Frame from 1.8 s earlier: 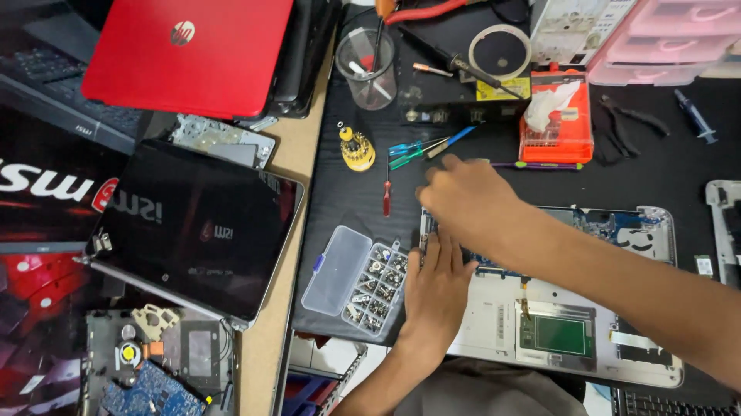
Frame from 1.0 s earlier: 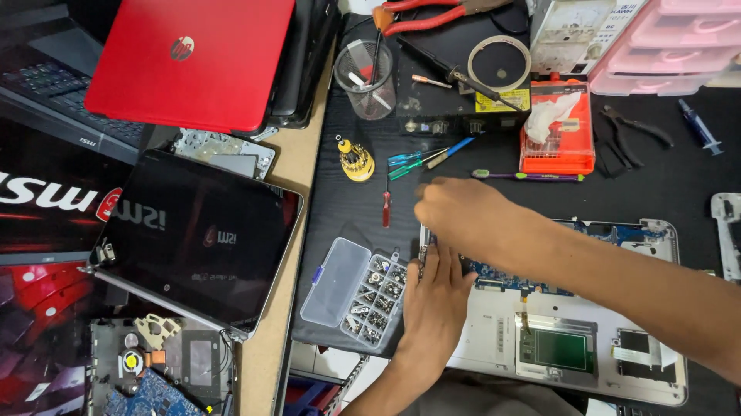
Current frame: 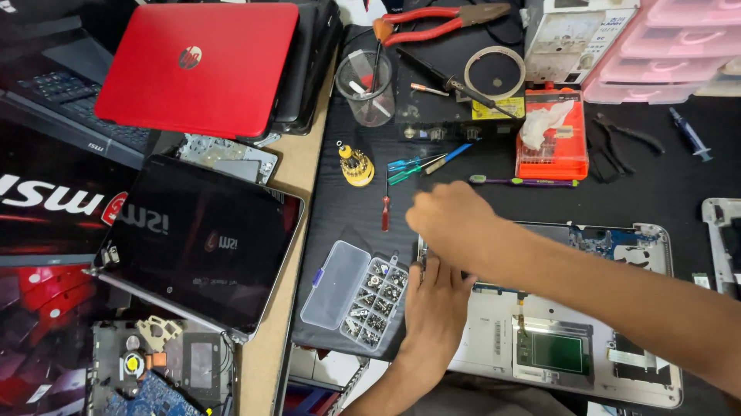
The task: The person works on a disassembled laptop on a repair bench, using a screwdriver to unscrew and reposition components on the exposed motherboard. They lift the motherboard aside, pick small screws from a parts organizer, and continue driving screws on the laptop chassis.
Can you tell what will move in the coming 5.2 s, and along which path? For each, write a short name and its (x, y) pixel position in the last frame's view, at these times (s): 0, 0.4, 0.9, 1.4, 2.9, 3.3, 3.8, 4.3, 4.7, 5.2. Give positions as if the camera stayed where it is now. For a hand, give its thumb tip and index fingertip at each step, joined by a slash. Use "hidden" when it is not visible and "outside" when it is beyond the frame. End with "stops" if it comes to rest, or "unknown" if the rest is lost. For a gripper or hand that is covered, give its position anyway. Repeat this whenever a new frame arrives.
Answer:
orange and black screwdriver: (424, 193) (430, 186) (430, 188) (430, 188) hidden hidden (442, 217) (591, 286) (602, 315) (534, 350)
left hand: (461, 276)/(461, 277) (445, 284)/(460, 275) (446, 292)/(458, 270) (473, 274)/(449, 261) (445, 280)/(454, 284) (447, 272)/(456, 272) (470, 279)/(449, 246) (461, 255)/(425, 222) (453, 240)/(419, 210) (360, 273)/(363, 273)
right hand: (446, 226)/(434, 234) (446, 224)/(435, 234) (450, 228)/(442, 236) (456, 220)/(445, 229) (453, 227)/(451, 243) (440, 243)/(435, 252) (468, 223)/(460, 224) (587, 304)/(595, 275) (599, 324)/(610, 305) (528, 353)/(530, 337)

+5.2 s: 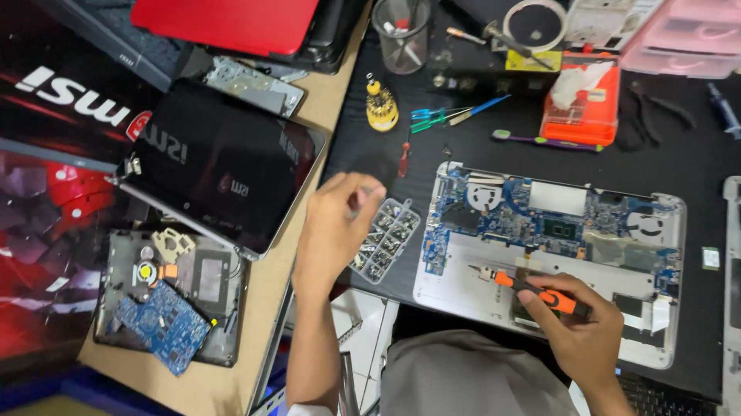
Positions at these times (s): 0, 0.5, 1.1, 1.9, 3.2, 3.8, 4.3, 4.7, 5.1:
orange and black screwdriver: (535, 292) (545, 290) (570, 336) (574, 352) (559, 254) (469, 182) (437, 182) (428, 185) hidden
left hand: (379, 193)/(381, 194) (464, 293)/(461, 272) (514, 301)/(520, 285) (507, 303)/(512, 306) (471, 262)/(472, 233) (466, 249)/(442, 219) stops
right hand: (529, 294)/(533, 281) (551, 286)/(545, 288) (549, 333)/(569, 316) (578, 351)/(580, 343) (559, 257)/(545, 249) (460, 188)/(456, 183) (435, 193)/(437, 193) (428, 193)/(423, 178) (461, 196)/(437, 191)

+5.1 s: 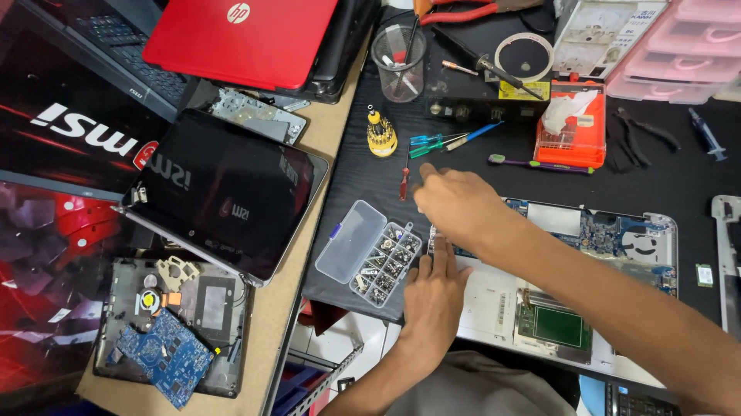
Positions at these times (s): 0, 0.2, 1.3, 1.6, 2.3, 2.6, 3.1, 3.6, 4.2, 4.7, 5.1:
left hand: (469, 267)/(444, 241) (473, 264)/(448, 263) (470, 266)/(449, 269) (440, 282)/(456, 275) (474, 266)/(448, 262) (476, 266)/(448, 267) (472, 268)/(448, 262) (472, 268)/(446, 251) (474, 264)/(448, 263) (432, 284)/(458, 274) (436, 283)/(456, 273)
right hand: (462, 219)/(438, 214) (449, 221)/(418, 204) (446, 213)/(435, 218) (438, 216)/(426, 214) (437, 208)/(423, 213) (436, 211)/(423, 220) (437, 206)/(423, 215) (441, 204)/(432, 216) (438, 205)/(425, 215) (442, 213)/(430, 227) (435, 212)/(420, 227)

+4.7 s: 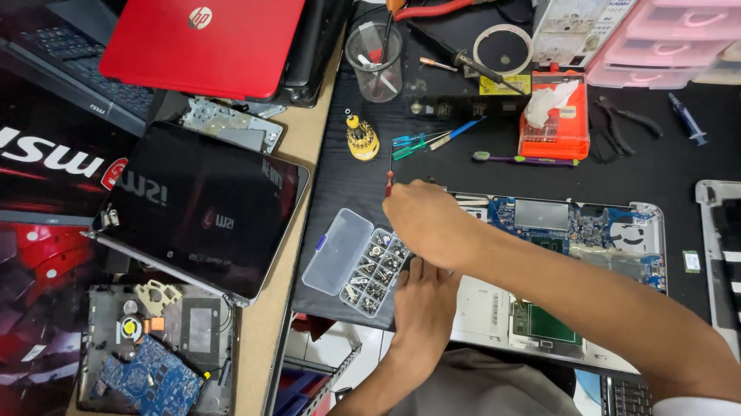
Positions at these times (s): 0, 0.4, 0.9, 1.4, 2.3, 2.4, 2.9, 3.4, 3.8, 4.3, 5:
orange and black screwdriver: hidden hidden (440, 215) (557, 325) (577, 368) (587, 363) (552, 359) (479, 341) (419, 338) (391, 316) (418, 300)
left hand: (423, 289)/(448, 278) (427, 288)/(446, 277) (462, 270)/(435, 245) (494, 328)/(497, 310) (513, 353)/(513, 346) (505, 346)/(505, 341) (478, 336)/(478, 319) (401, 340)/(374, 312) (405, 330)/(369, 290) (398, 335)/(371, 292) (401, 326)/(371, 290)
right hand: (428, 217)/(417, 233) (421, 217)/(407, 233) (447, 217)/(463, 214) (548, 337)/(525, 312) (576, 366)/(561, 354) (587, 362)/(576, 351) (551, 365)/(542, 346) (477, 347)/(481, 329) (418, 343)/(413, 322) (389, 326)/(382, 303) (416, 307)/(417, 290)

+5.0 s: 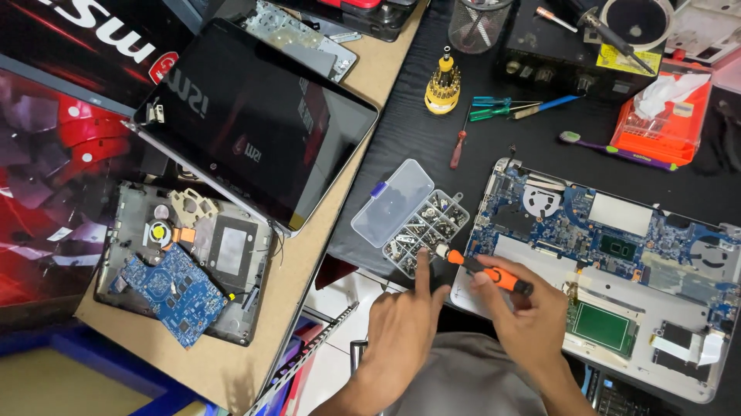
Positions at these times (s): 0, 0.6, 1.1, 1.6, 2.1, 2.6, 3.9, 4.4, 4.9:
orange and black screwdriver: (483, 269) (481, 260) (488, 256) (498, 251) (496, 259) (499, 263) (567, 276) (564, 279) (573, 281)
left hand: (445, 292)/(420, 250) (434, 266)/(425, 246) (432, 263)/(429, 253) (449, 269)/(439, 243) (457, 268)/(457, 260) (454, 274)/(454, 264) (550, 288)/(552, 283) (581, 297)/(575, 294) (577, 297)/(577, 293)
right hand: (480, 276)/(481, 259) (485, 265)/(479, 253) (493, 261)/(484, 248) (507, 255)/(491, 247) (508, 262)/(488, 254) (512, 268)/(495, 254) (593, 281)/(569, 284) (583, 278)/(566, 282) (597, 284)/(581, 288)

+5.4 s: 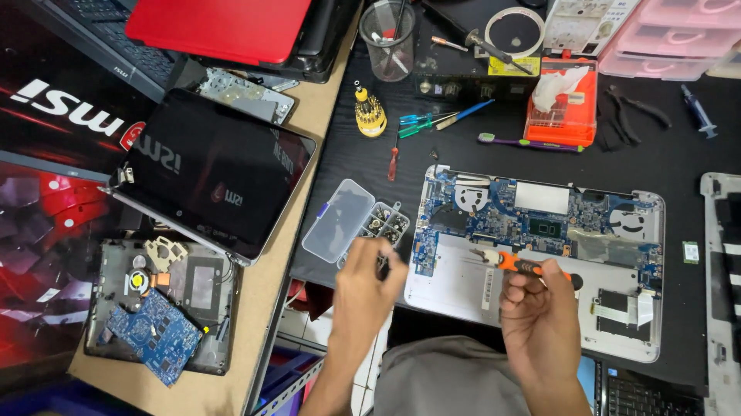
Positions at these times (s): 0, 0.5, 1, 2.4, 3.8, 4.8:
orange and black screwdriver: (524, 266) (526, 264) (527, 263) (552, 304) (621, 344) (566, 353)
left hand: (391, 261)/(389, 256) (381, 256)/(372, 250) (374, 263)/(368, 257) (489, 268)/(497, 273) (529, 273)/(542, 281) (513, 317)/(531, 327)
right hand: (552, 264)/(532, 275) (553, 260)/(530, 272) (551, 257)/(530, 268) (558, 297)/(554, 321) (637, 340)/(621, 351) (580, 337)/(574, 360)

